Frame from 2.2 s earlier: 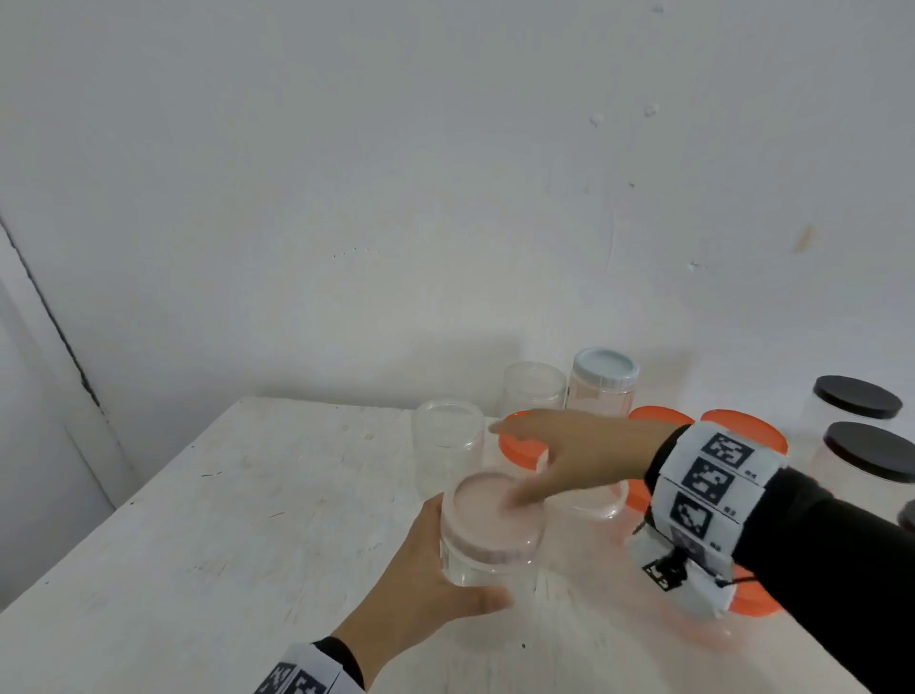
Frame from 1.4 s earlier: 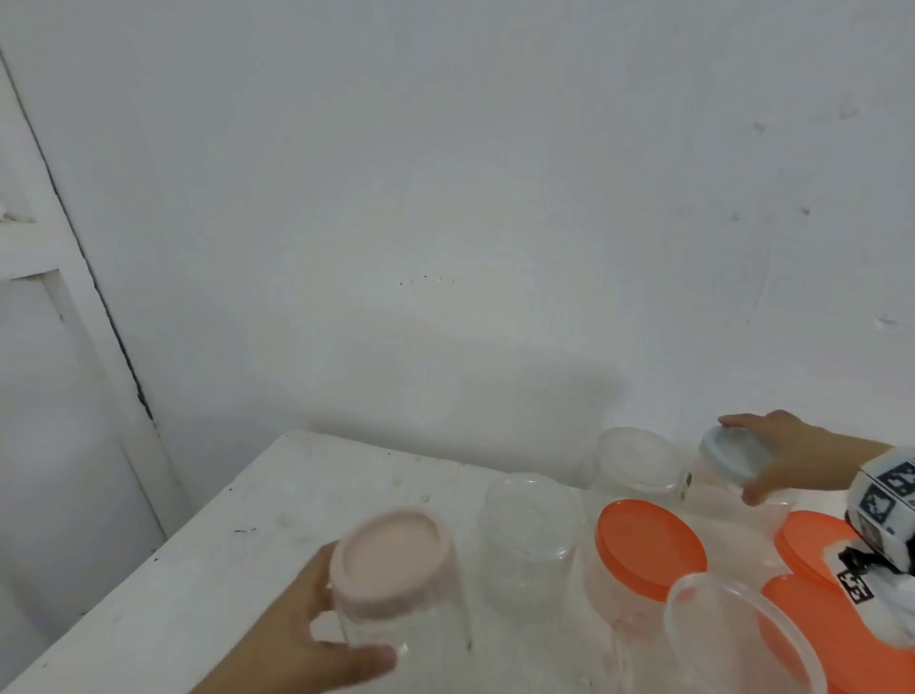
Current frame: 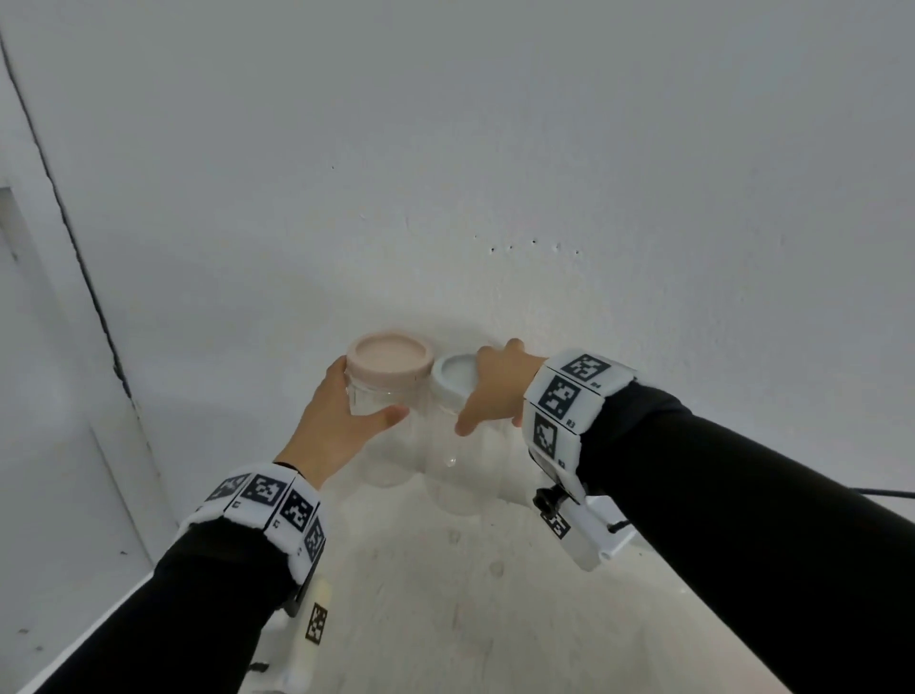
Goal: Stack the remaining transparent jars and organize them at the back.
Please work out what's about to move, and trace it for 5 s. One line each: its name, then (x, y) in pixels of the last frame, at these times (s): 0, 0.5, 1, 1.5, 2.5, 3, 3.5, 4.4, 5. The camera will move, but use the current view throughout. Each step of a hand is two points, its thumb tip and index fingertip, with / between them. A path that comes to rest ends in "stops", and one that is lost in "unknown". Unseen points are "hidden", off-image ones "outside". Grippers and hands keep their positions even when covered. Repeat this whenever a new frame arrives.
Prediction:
clear jar with pale blue lid: (463, 432) (491, 419) stops
small transparent jar: outside outside (747, 693) (606, 501) (568, 487) (562, 500) stops
small transparent jar: (842, 577) (842, 577) (846, 577) (732, 536) (662, 513) (665, 521) stops
large transparent jar: outside outside outside outside outside outside outside (779, 476) (646, 400)
clear jar with orange lid: outside outside outside outside outside outside outside outside (889, 677)
left hand: (405, 406)/(363, 353) (460, 416)/(422, 340) outside/(714, 559) (668, 529)/(599, 413) (620, 488)/(571, 399) outside outside outside/(782, 304) (721, 394)/(609, 308)
right hand: (452, 432)/(478, 382) (685, 448)/(674, 376) (866, 611)/(853, 501) (766, 579)/(750, 461) (677, 522)/(686, 426) outside unknown

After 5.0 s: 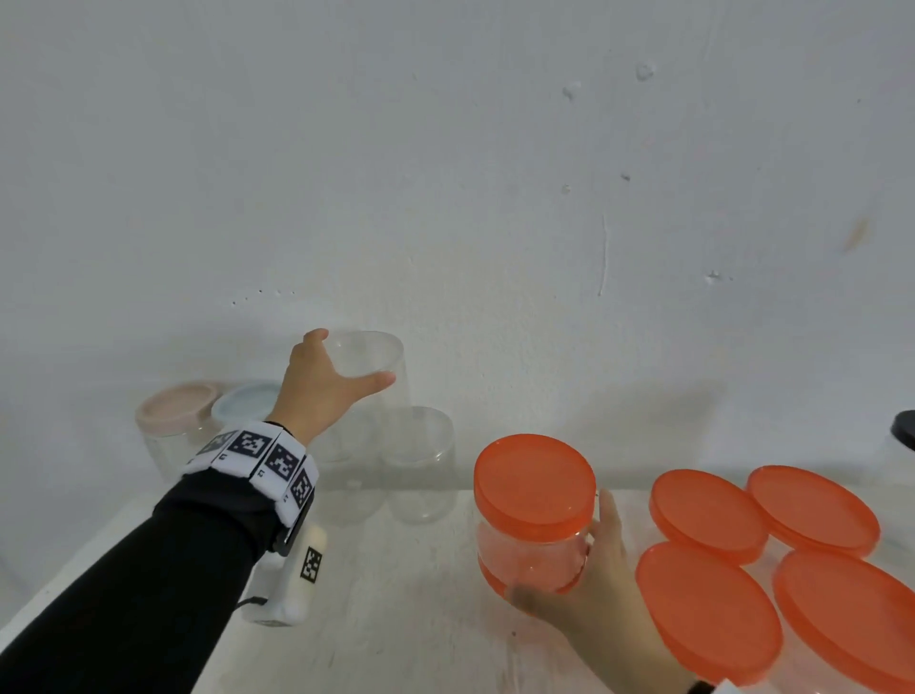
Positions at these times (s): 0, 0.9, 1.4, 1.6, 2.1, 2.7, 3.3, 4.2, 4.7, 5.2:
clear jar with orange lid: (529, 594) (489, 484) (497, 476) stops
clear jar with orange lid: (533, 515) (495, 415) stops
clear jar with orange lid: (708, 625) (708, 625) (708, 625) (708, 625) (732, 641) (769, 598) (747, 472) (642, 440) (582, 411) (575, 411)
clear jar with orange lid: (706, 527) (706, 527) (706, 527) (706, 527) (706, 527) (706, 527) (706, 527) (641, 507) (582, 474) (576, 474)
clear jar with orange lid: (846, 632) (846, 632) (846, 632) (846, 632) (824, 619) (827, 625) (826, 624) (839, 626) stops
left hand: (391, 371)/(322, 328) (382, 369)/(320, 332) (383, 370)/(312, 326) (393, 366)/(319, 308) (756, 673)/(687, 513) (829, 650)/(709, 473) (797, 491)/(691, 396) (688, 522)/(620, 463) (619, 474)/(541, 458) (605, 477)/(538, 463)
right hand: (499, 605)/(590, 482) (462, 475)/(533, 430) (495, 483)/(567, 415) (621, 528)/(658, 463) (785, 609)/(842, 557) (787, 608)/(833, 565) (784, 608)/(832, 563) (787, 594)/(844, 548) (782, 595)/(838, 548) (783, 637)/(838, 559)

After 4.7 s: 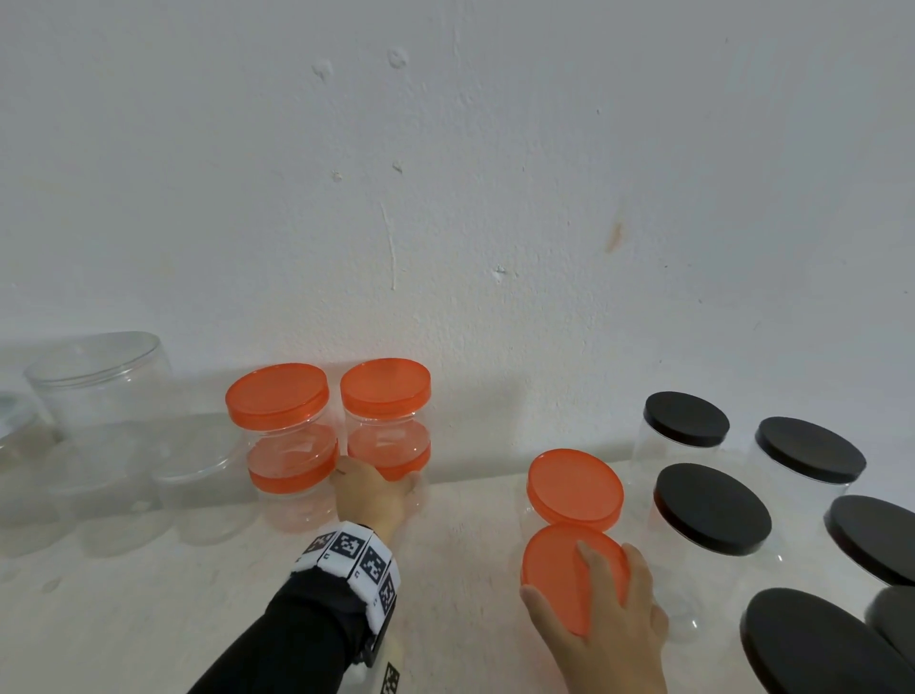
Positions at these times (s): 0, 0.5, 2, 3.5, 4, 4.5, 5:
clear jar with orange lid: (575, 594) (576, 598) (504, 415) (455, 388) stops
clear jar with orange lid: (575, 499) (575, 499) (490, 477) (464, 461) stops
tall clear jar with black lid: (695, 551) (695, 551) (695, 551) (695, 551) (694, 552) (644, 501) (555, 424)
tall clear jar with black lid: (818, 662) (818, 662) (818, 662) (818, 662) outside (735, 640) (603, 468)
left hand: (418, 470)/(346, 460) (403, 475)/(341, 465) (298, 428)/(277, 383) (469, 484)/(467, 405) (730, 550)/(709, 477) (682, 494)/(646, 439) (578, 412)/(557, 373)
right hand: (520, 575)/(580, 522) (519, 616)/(579, 533) (454, 476)/(526, 445) (775, 610)/(778, 566) (755, 671)/(753, 583) (699, 614)/(693, 516) (586, 449)/(605, 397)

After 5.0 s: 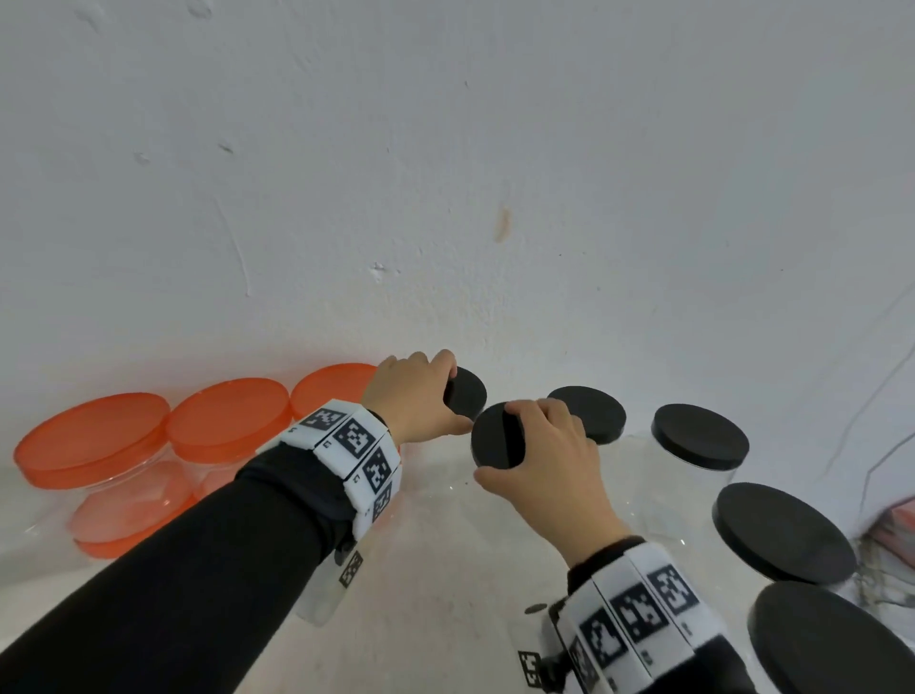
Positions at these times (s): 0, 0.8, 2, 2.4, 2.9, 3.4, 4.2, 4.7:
tall clear jar with black lid: (589, 436) hidden (556, 420) (548, 409) (544, 410) (571, 402) stops
tall clear jar with black lid: (455, 432) (437, 436) (436, 436) (437, 438) (437, 435) (433, 406) stops
tall clear jar with black lid: (500, 479) (489, 420) (499, 414) stops
tall clear jar with black lid: (765, 561) (765, 561) (765, 561) (765, 561) (765, 561) (765, 561) (739, 550) (543, 483)
tall clear jar with black lid: (826, 658) (826, 658) (826, 658) (826, 658) (826, 658) (826, 658) outside (464, 492)
left hand: (473, 420)/(452, 377) (457, 414)/(429, 383) (450, 401)/(426, 401) (448, 401)/(429, 401) (462, 392)/(457, 377) (846, 674)/(809, 574) outside/(742, 623) (486, 469)/(450, 425)
right hand: (478, 462)/(498, 402) (467, 399)/(497, 370) (546, 401)/(564, 378) (536, 390)/(551, 366) (542, 354)/(549, 319) (731, 409)/(726, 375) (712, 550)/(703, 482) (531, 466)/(530, 413)

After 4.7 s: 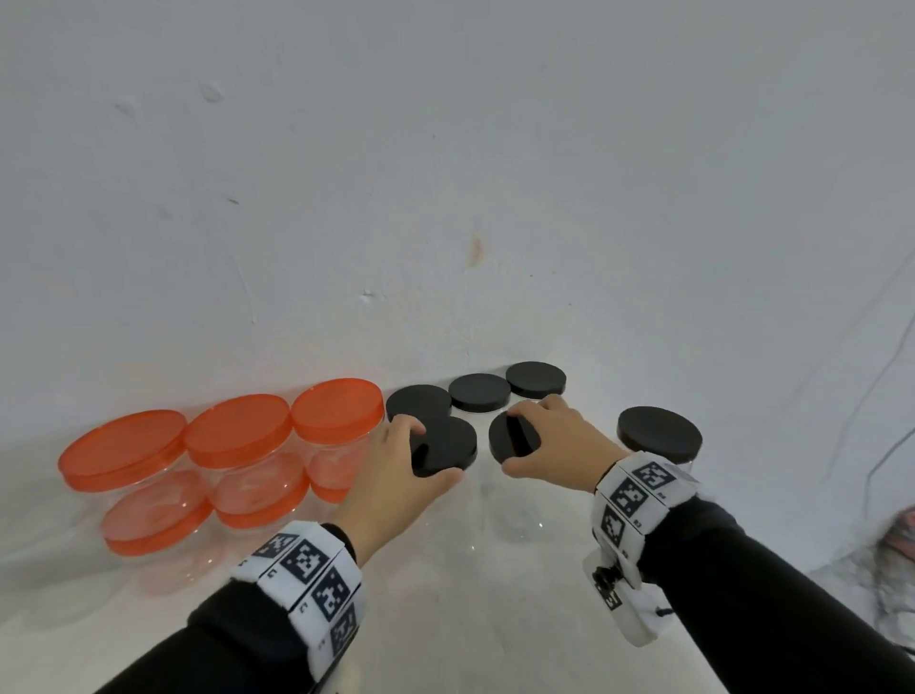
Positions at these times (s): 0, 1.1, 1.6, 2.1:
tall clear jar with black lid: (655, 451) (637, 474) (566, 450) (566, 451)
left hand: (460, 466)/(429, 429) (468, 465)/(426, 424) (466, 464)/(423, 420) (460, 483)/(415, 414)
right hand: (502, 464)/(504, 417) (625, 455)/(650, 422) (559, 436)/(570, 398) (562, 434)/(574, 385)

